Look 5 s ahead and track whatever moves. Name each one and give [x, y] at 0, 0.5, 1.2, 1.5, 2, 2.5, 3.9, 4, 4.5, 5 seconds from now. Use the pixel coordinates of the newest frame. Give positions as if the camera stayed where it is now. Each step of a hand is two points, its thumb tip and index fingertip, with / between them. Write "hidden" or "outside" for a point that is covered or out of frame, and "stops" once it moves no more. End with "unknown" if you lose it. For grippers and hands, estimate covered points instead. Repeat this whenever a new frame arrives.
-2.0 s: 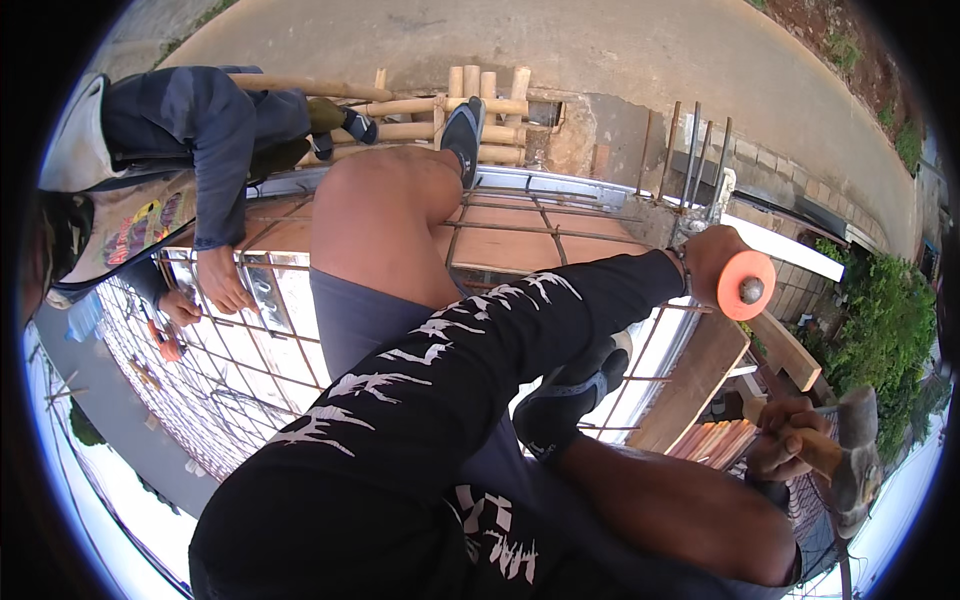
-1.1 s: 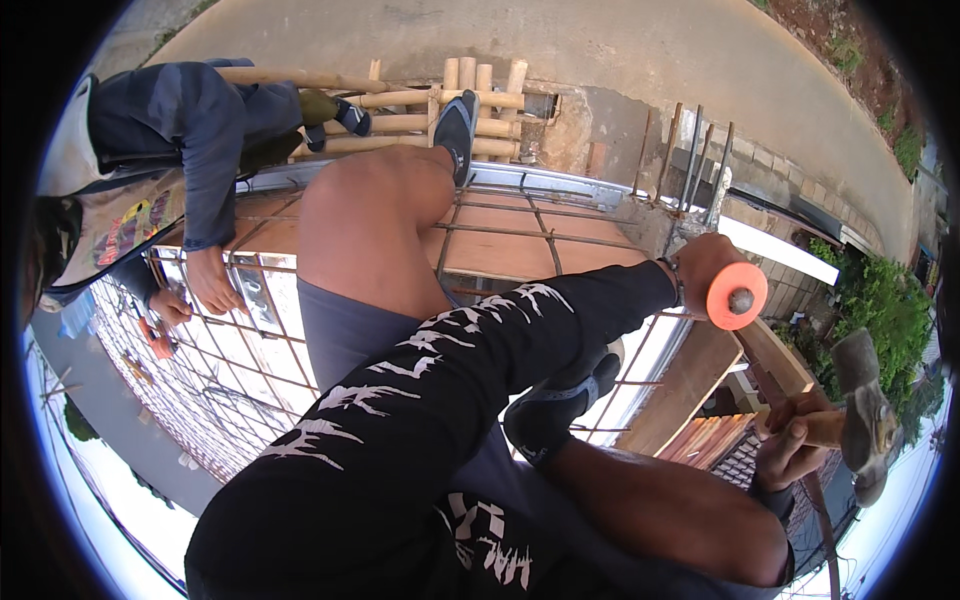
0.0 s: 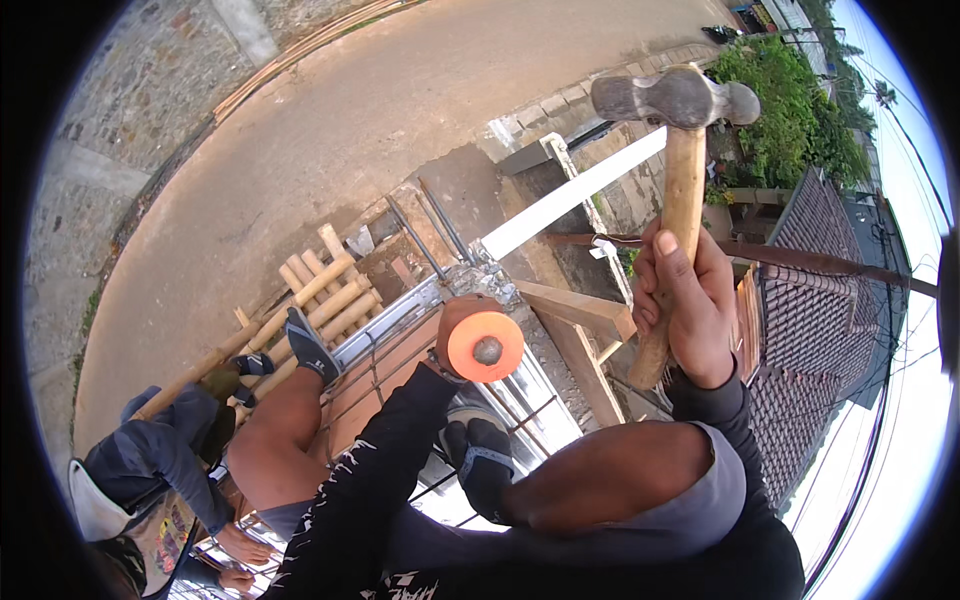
chisel with orange hand guard: [485, 346] [362, 269] [316, 269] [322, 263] [354, 259] [344, 269] [355, 229] [378, 216] [329, 207] [301, 250]
wooden-handled ball-peen hammer: [684, 187] [700, 236] [635, 347] [633, 313] [643, 291] [648, 285] [647, 309] [655, 322] [648, 289] [638, 302]
left hand: [511, 347]/[500, 333] [397, 245]/[394, 256] [349, 252]/[344, 254] [352, 241]/[350, 251] [385, 239]/[380, 253] [371, 247]/[371, 258] [390, 208]/[386, 225] [416, 196]/[413, 214] [351, 193]/[348, 174] [342, 225]/[337, 235]
right hand: [668, 235]/[649, 250] [687, 277]/[670, 281] [623, 277]/[597, 273] [626, 285]/[613, 269] [625, 283]/[618, 275] [630, 268]/[622, 267] [625, 307]/[617, 296] [638, 314]/[631, 304] [625, 309]/[622, 306] [615, 311]/[608, 308]

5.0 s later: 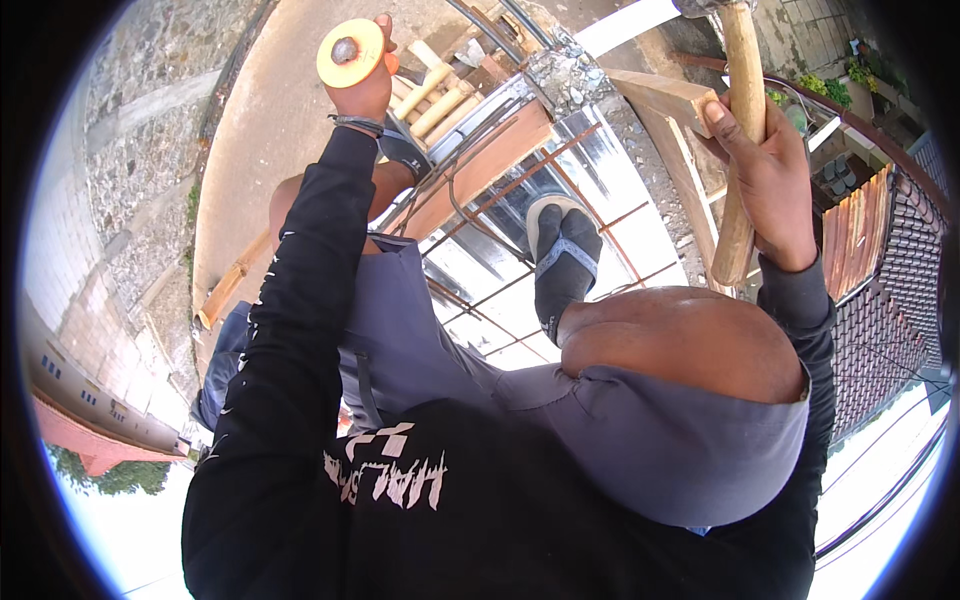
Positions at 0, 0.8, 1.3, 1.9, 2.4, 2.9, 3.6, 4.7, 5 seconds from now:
chisel with orange hand guard: [350, 54] [377, 62] [468, 29] [537, 59] [498, 44] [534, 71] [538, 77] outside [461, 17]
wooden-handled ball-peen hammer: [746, 105] [753, 116] [776, 88] [727, 164] [683, 129] [672, 120] [619, 124] [769, 170] [693, 149]
left hand: [388, 21]/[389, 32] [410, 45]/[409, 48] [541, 26]/[517, 28] [581, 67]/[578, 51] [541, 52]/[544, 32] [574, 75]/[573, 61] [581, 71]/[578, 50] outside [509, 18]/[507, 13]
right hand: [713, 106]/[709, 104] [723, 103]/[719, 92] [762, 98]/[747, 98] [740, 218]/[712, 215] [695, 183]/[669, 178] [652, 171]/[672, 130] [632, 175]/[650, 153] [757, 237]/[709, 186] [699, 211]/[659, 177]

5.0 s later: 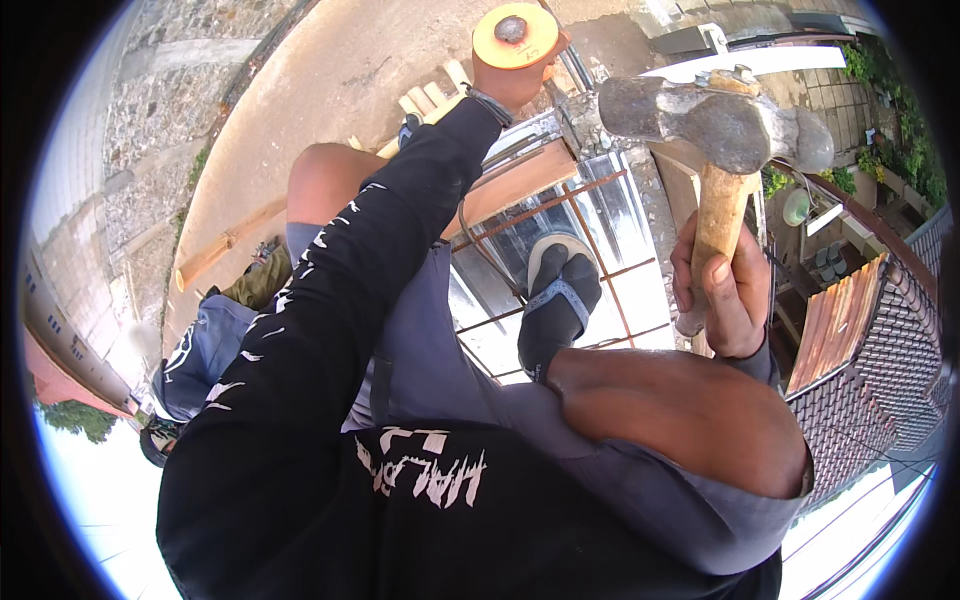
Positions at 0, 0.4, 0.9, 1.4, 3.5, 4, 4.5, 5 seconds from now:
chisel with orange hand guard: [514, 36] [519, 55] [536, 111] [498, 89] [575, 95] [587, 102] [599, 110] [611, 77]
wooden-handled ball-peen hammer: [723, 202] [732, 172] [712, 171] [703, 173] [636, 146] [696, 156] [645, 137] [738, 150]
left hand: [561, 48]/[560, 43] [554, 62]/[540, 48] [570, 135]/[545, 116] [532, 90]/[512, 88] [621, 82]/[616, 59] [549, 35]/[577, 37] [624, 131]/[629, 100] [638, 97]/[630, 69]
right hand: [723, 261]/[682, 227] [736, 215]/[690, 200] [719, 211]/[680, 201] [709, 211]/[677, 206] [628, 186]/[650, 166] [650, 157]/[665, 132] [641, 179]/[659, 180] [707, 202]/[692, 196]

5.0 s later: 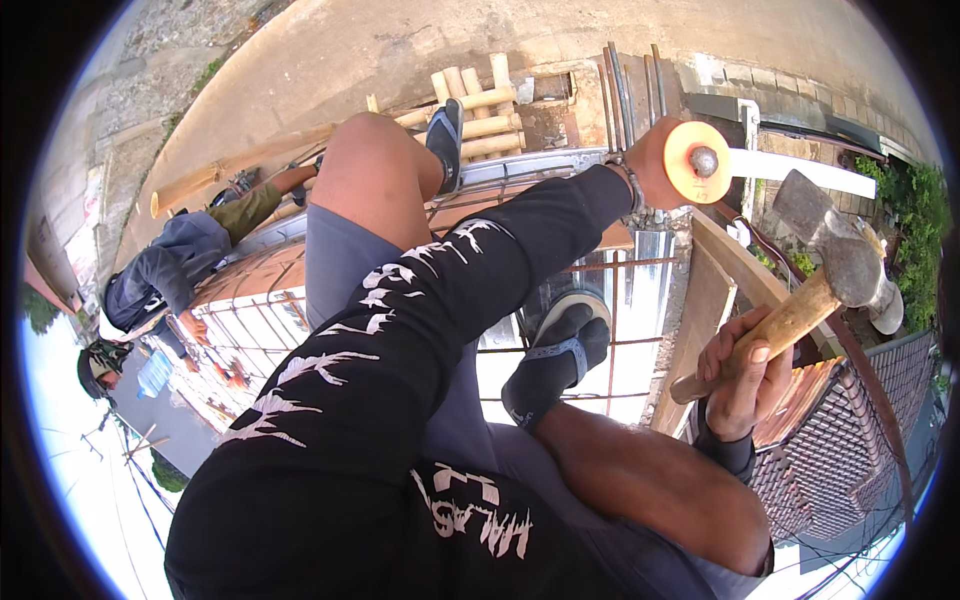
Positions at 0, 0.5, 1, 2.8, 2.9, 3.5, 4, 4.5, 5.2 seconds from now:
chisel with orange hand guard: [698, 162] [635, 70] [640, 94] [576, 155] [573, 154] [588, 151] [540, 73] outside [885, 232]
wooden-handled ball-peen hammer: [802, 310] [777, 285] [759, 265] [751, 237] [751, 238] [730, 230] [756, 237] [855, 243] [855, 322]
left hand: [714, 192]/[719, 163] [678, 89]/[663, 90] [676, 116]/[668, 107] [597, 176]/[579, 153] [595, 172]/[576, 150] [601, 163]/[588, 149] [571, 62]/[554, 65] [747, 56]/[764, 14] [878, 302]/[915, 271]
right hand: [766, 349]/[743, 323] [750, 327]/[728, 303] [733, 310]/[717, 288] [734, 281]/[718, 254] [733, 280]/[717, 253] [717, 273]/[699, 253] [745, 283]/[720, 258] [784, 340]/[825, 240] [833, 325]/[892, 283]

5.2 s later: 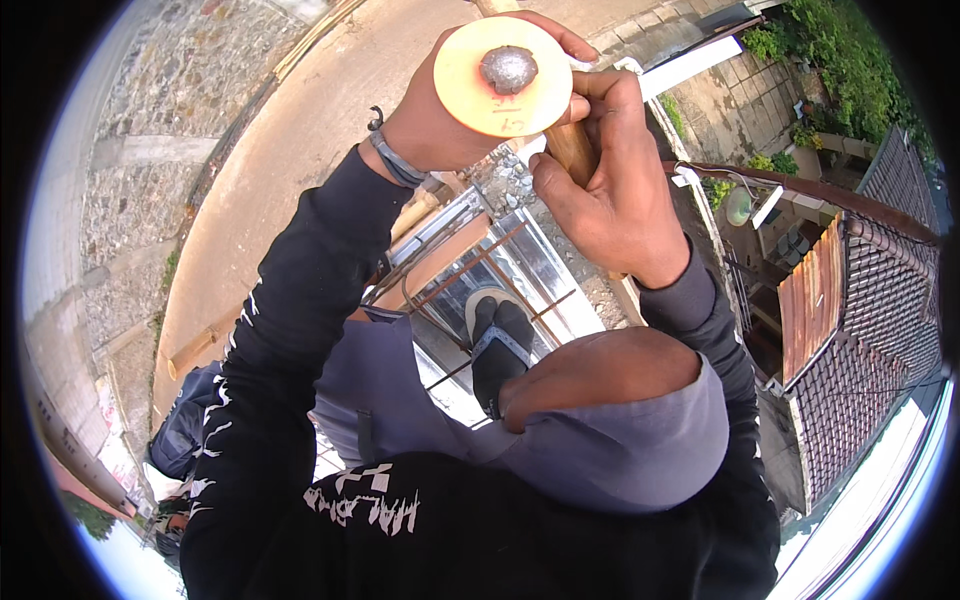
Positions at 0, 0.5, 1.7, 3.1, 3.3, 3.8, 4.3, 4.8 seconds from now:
chisel with orange hand guard: [502, 78] outside hidden outside [413, 18] [315, 118] [311, 138] [342, 149]
wooden-handled ball-peen hammer: [567, 142] [513, 33] [551, 21] [495, 22] [620, 14] [606, 136] [566, 142] [548, 125]
left hand: [570, 110]/[581, 54] outside outside outside [473, 23]/outside [350, 104]/[348, 95] [352, 114]/[348, 119] [382, 130]/[374, 138]
right hand: [550, 163]/[573, 86] [644, 422]/[658, 419] [626, 410]/[628, 426] [509, 76]/[508, 39] [636, 87]/[623, 65] [598, 137]/[592, 138] [571, 139]/[570, 144] [557, 138]/[555, 119]

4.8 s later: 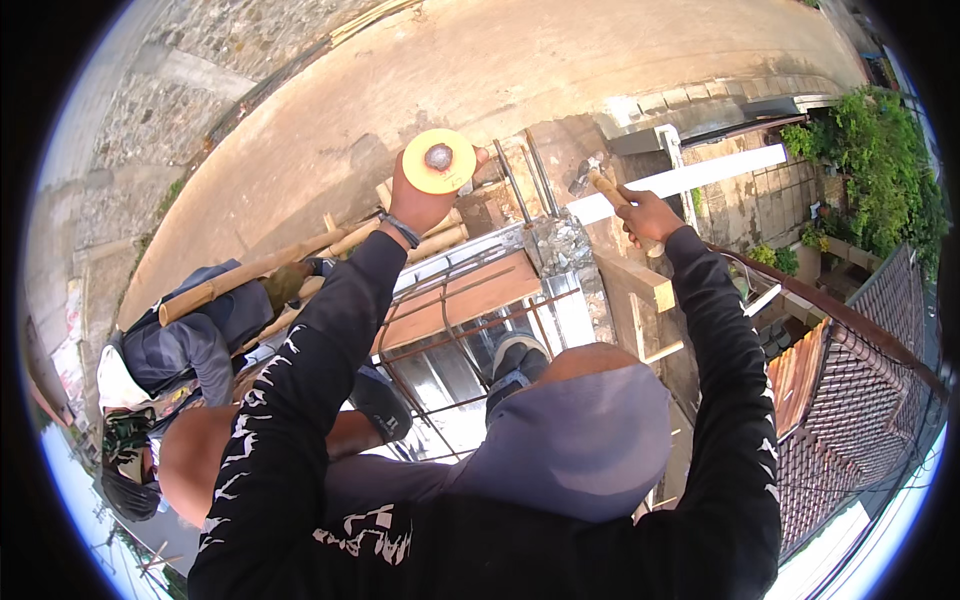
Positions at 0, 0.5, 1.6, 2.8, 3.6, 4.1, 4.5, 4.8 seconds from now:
chisel with orange hand guard: [438, 160] [441, 168] [458, 181] [446, 197] [434, 206] [450, 186] [589, 126] [597, 175]
wooden-handled ball-peen hammer: [612, 195] [612, 186] [591, 185] [602, 196] [595, 187] [586, 185] [685, 207] [735, 261]
left hand: [487, 159]/[473, 162] [487, 167]/[474, 169] [494, 181]/[484, 173] [479, 192]/[468, 192] [467, 195]/[456, 207] [490, 176]/[482, 184] [630, 144]/[610, 142] [632, 192]/[613, 189]
right hand: [619, 212]/[618, 190] [621, 208]/[615, 185] [607, 195]/[595, 179] [614, 203]/[603, 185] [612, 202]/[606, 195] [596, 206]/[599, 206] [682, 226]/[692, 207] [730, 278]/[743, 264]

